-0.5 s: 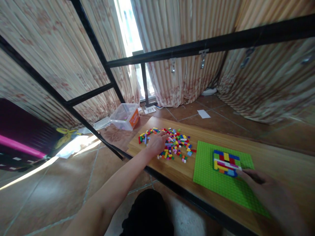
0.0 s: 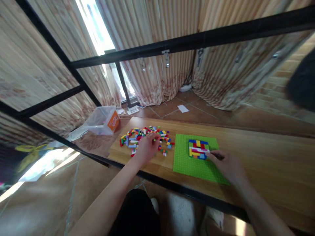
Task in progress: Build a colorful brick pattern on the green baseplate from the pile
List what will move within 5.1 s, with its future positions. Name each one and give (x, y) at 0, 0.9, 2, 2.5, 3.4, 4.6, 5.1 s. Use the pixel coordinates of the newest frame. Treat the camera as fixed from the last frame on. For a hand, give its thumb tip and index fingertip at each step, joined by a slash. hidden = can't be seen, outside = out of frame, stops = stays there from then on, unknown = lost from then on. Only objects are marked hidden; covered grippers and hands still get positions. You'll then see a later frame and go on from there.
left hand: (159, 141)/(163, 139) (200, 159)/(204, 153) (195, 153)/(191, 146) (195, 153)/(191, 146) (192, 151)/(190, 145) (152, 145)/(157, 142) (167, 145)/(172, 145)
right hand: (207, 153)/(209, 155) (204, 158)/(198, 156) (203, 155)/(201, 156) (203, 154)/(202, 155) (210, 149)/(208, 150) (210, 147)/(208, 148) (208, 148)/(207, 148)

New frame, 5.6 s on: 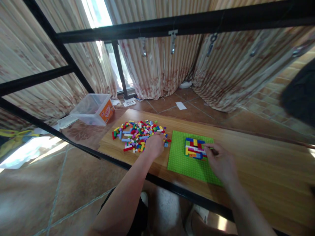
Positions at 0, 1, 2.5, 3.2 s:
left hand: (162, 141)/(165, 142) (190, 155)/(193, 151) (188, 151)/(186, 145) (187, 152)/(186, 146)
right hand: (205, 147)/(202, 147) (192, 154)/(188, 155) (195, 151)/(193, 153) (200, 148)/(197, 148)

